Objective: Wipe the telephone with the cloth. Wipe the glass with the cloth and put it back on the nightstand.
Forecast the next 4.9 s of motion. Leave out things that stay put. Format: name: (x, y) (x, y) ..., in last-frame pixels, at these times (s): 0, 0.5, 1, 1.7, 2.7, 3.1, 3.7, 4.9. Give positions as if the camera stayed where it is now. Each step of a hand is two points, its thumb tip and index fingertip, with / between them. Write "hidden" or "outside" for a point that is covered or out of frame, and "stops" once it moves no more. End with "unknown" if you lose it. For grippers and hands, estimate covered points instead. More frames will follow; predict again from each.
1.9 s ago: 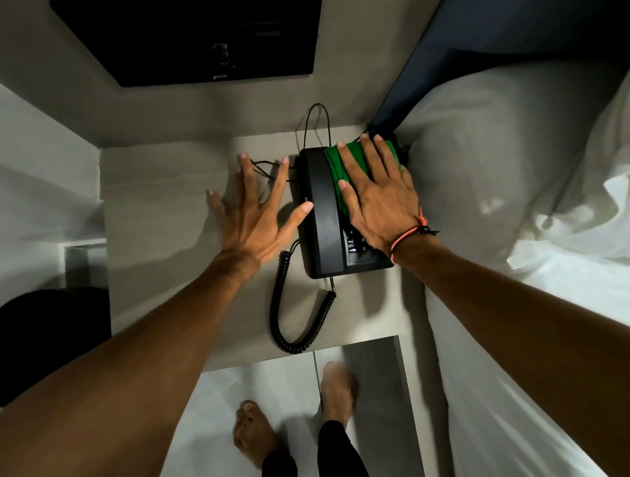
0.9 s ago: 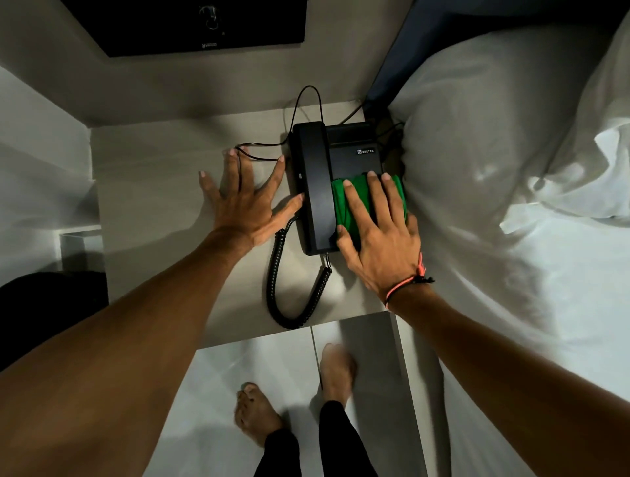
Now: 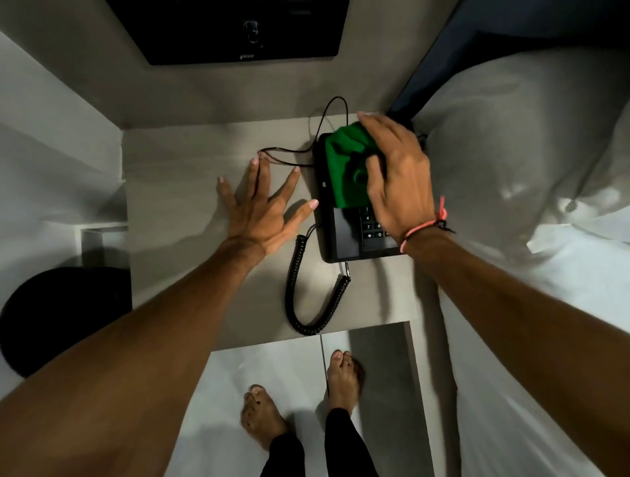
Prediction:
green cloth: (352, 165) (334, 151) (347, 224) (345, 248) (162, 247) (155, 237) (210, 220) outside
left hand: (311, 200)/(295, 165) (307, 205)/(291, 164) (307, 212)/(292, 165) (301, 189)/(307, 215) (140, 243)/(138, 226) (196, 250)/(169, 213) (211, 246)/(206, 203) outside
right hand: (379, 159)/(370, 118) (326, 170)/(331, 128) (333, 253)/(341, 202) (344, 262)/(346, 220) (237, 276)/(253, 206) (282, 277)/(299, 220) (502, 334)/(562, 279) outside

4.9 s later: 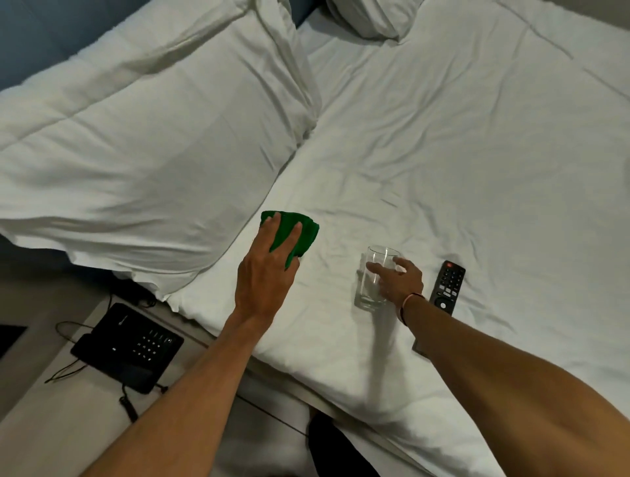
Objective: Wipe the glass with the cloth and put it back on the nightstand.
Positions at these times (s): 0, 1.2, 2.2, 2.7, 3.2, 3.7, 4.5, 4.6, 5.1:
green cloth: (289, 235) outside outside outside outside outside outside outside outside
clear drinking glass: (377, 276) outside outside outside (20, 467) outside (6, 468) outside (6, 465)
left hand: (292, 260)/(298, 227) outside outside outside outside outside outside outside outside
right hand: (367, 265)/(392, 262) outside (14, 460)/(14, 464) (8, 452)/(5, 463) (26, 442)/(35, 440) (5, 449)/(13, 458) (29, 447)/(29, 458) (21, 447)/(12, 454) (20, 446)/(28, 445)

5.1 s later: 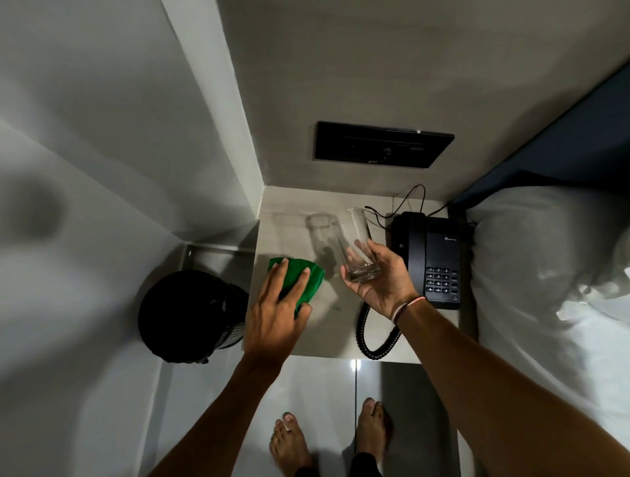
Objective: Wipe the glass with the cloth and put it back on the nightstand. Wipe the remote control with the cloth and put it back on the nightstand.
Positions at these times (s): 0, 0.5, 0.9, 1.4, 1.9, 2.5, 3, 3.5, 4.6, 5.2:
green cloth: (296, 281) (284, 293) (285, 295) (284, 295) (282, 296) (293, 298) (608, 301) outside outside (437, 178)
clear drinking glass: (353, 246) (332, 206) (281, 193) (270, 186) stops
black remote control: hidden hidden hidden hidden hidden hidden hidden outside outside (445, 274)
left hand: (305, 299)/(305, 271) (292, 332)/(291, 297) (292, 327)/(290, 292) (296, 318)/(289, 287) (297, 315)/(291, 286) (296, 332)/(300, 294) (590, 337)/outside outside outside (431, 218)/(457, 149)
right hand: (363, 243)/(354, 244) (326, 208)/(351, 193) (276, 203)/(285, 165) (264, 194)/(269, 163) (261, 197)/(268, 162) (435, 237)/(452, 215) outside outside outside (468, 258)/(426, 258)

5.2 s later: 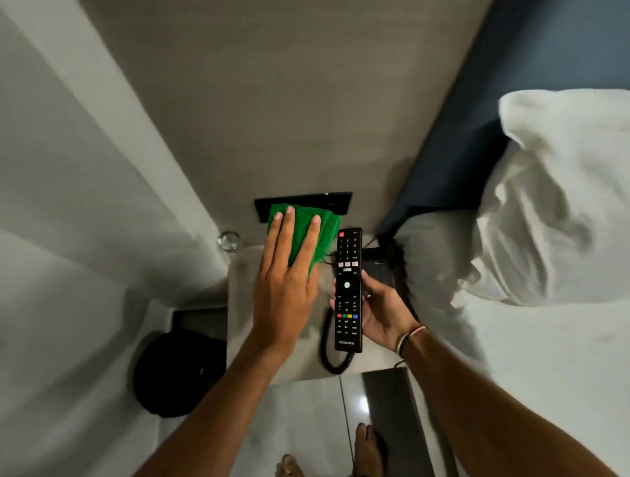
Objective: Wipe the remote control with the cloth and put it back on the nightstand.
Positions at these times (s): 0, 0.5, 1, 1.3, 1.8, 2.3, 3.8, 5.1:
green cloth: (303, 234) (267, 277) (278, 272) (285, 294) (274, 293) (273, 264) (263, 318) (244, 322)
black remote control: (348, 289) (293, 302) (298, 289) (301, 275) (322, 285) (301, 306) (319, 284) (309, 302)
left hand: (308, 257)/(308, 218) (278, 296)/(269, 263) (290, 295)/(283, 264) (294, 310)/(290, 291) (277, 310)/(275, 288) (279, 282)/(276, 256) (264, 335)/(266, 315) (250, 338)/(246, 314)
right hand: (358, 275)/(336, 281) (284, 287)/(270, 290) (292, 279)/(278, 280) (297, 267)/(282, 272) (307, 270)/(303, 276) (297, 292)/(287, 282) (314, 271)/(302, 274) (285, 291)/(305, 284)

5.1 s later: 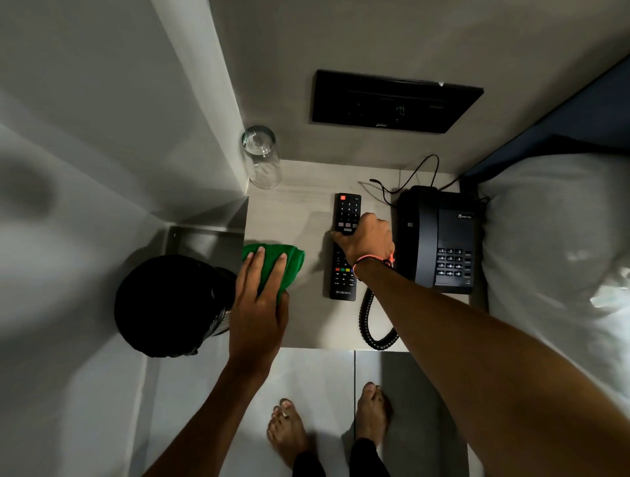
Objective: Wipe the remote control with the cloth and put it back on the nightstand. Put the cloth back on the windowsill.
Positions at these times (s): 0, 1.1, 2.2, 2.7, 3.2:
green cloth: (273, 268) (292, 255) hidden hidden hidden
left hand: (277, 290)/(276, 257) (305, 284)/(267, 207) unknown
right hand: (330, 232)/(357, 228) (311, 240)/(308, 246) unknown

